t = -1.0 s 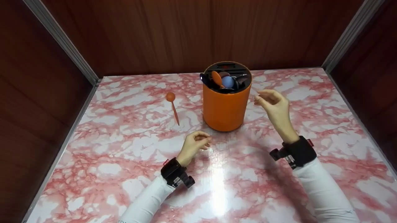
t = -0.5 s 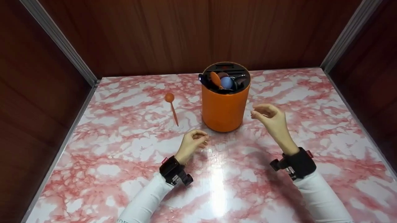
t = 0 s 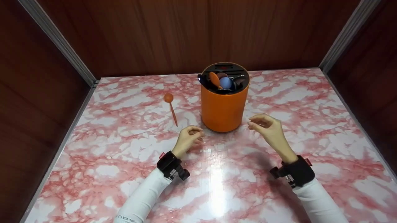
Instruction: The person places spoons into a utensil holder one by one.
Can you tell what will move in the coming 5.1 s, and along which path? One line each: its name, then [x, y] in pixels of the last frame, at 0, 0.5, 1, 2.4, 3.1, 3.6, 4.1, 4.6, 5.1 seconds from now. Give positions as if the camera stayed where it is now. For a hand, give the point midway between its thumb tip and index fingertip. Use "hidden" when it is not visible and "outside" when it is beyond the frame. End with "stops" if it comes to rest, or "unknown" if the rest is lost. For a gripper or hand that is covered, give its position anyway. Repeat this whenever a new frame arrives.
orange plastic spoon: [172, 109] [172, 109] [172, 109] [172, 109] [171, 109] [169, 109] [171, 108] [177, 110] [184, 115]
left hand: [206, 130] [198, 121] [189, 108] [176, 110] [175, 112] [177, 111] [179, 109] [185, 113] [191, 118]
right hand: [252, 119] [253, 125] [255, 127] [258, 130] [259, 130] [259, 131] [258, 132] [257, 132] [252, 134]

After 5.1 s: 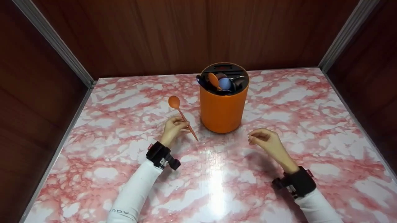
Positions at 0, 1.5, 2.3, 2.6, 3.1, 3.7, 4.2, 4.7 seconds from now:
orange plastic spoon: [183, 116] [213, 137] [216, 140] [217, 140] [231, 128] [252, 96] [261, 63] [253, 48]
left hand: [190, 120] [221, 140] [224, 143] [224, 144] [220, 142] [217, 145] stops
right hand: [252, 135] [225, 146] [225, 146] [225, 147] [235, 135] [252, 108] [258, 78] [251, 63]

